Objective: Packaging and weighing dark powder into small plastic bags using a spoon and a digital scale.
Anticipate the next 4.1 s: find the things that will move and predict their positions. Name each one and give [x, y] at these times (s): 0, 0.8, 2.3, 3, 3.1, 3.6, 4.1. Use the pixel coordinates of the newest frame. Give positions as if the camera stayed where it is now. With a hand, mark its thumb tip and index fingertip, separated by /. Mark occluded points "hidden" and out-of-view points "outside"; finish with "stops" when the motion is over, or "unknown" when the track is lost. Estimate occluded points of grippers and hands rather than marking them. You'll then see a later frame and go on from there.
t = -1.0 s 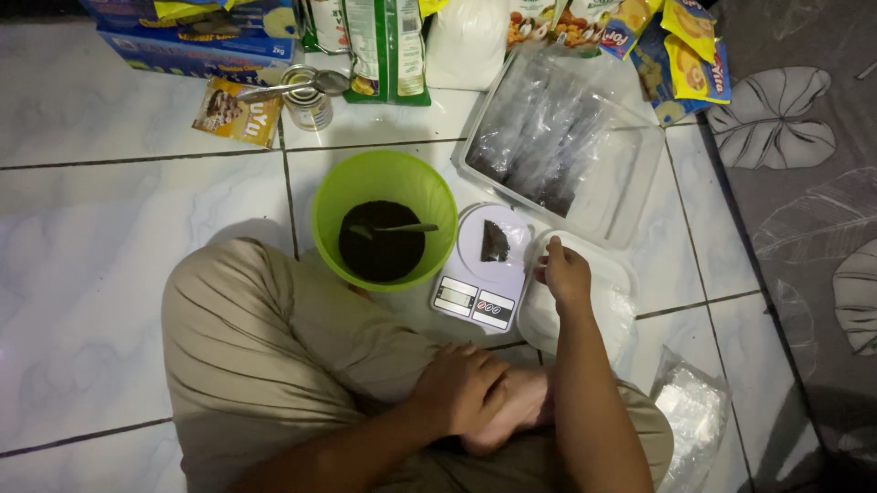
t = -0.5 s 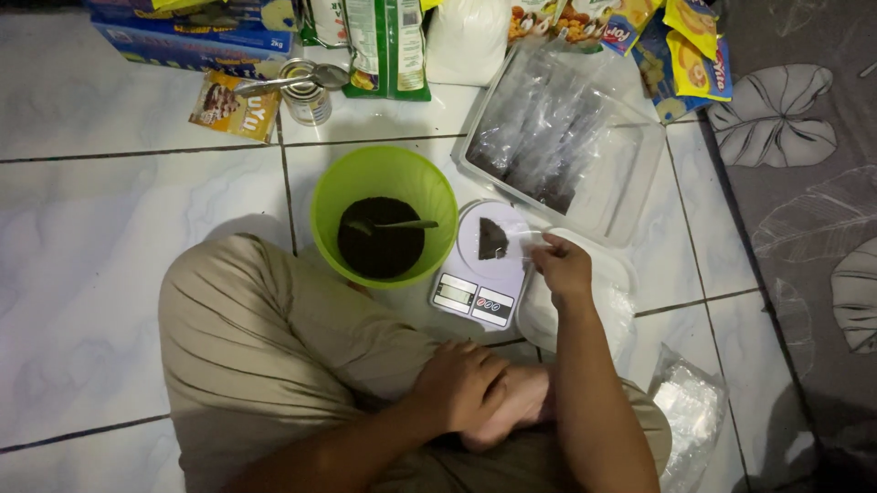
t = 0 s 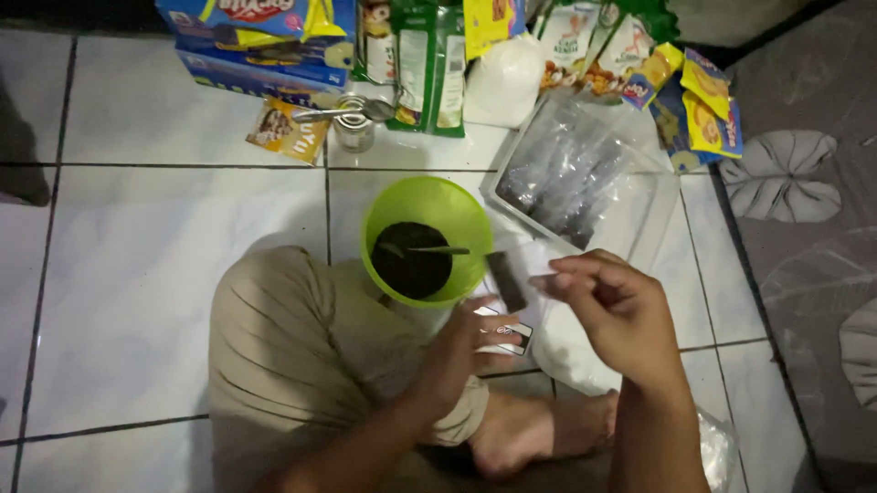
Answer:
small clear plastic bag of dark powder: [515, 279] [369, 248] [478, 323] [482, 290] [480, 287] [469, 279] [490, 280]
left hand: [470, 309]/[498, 303] [313, 237]/[332, 243] [443, 281]/[464, 286] [457, 262]/[474, 264] [450, 260]/[473, 257] [440, 251]/[467, 248] [465, 266]/[469, 244]
right hand: [562, 273]/[549, 271] [442, 237]/[422, 226] [492, 300]/[475, 280] [510, 266]/[492, 268] [506, 266]/[491, 265] [494, 273]/[475, 260] [521, 261]/[503, 257]

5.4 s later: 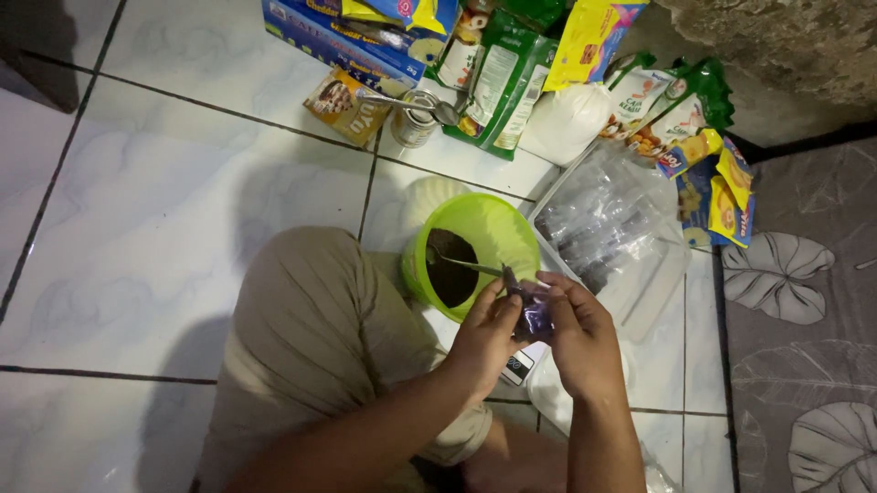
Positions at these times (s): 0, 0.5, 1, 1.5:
left hand: [517, 293]/[508, 276] [516, 300]/[514, 277] [519, 308]/[500, 274] [516, 311]/[500, 275]

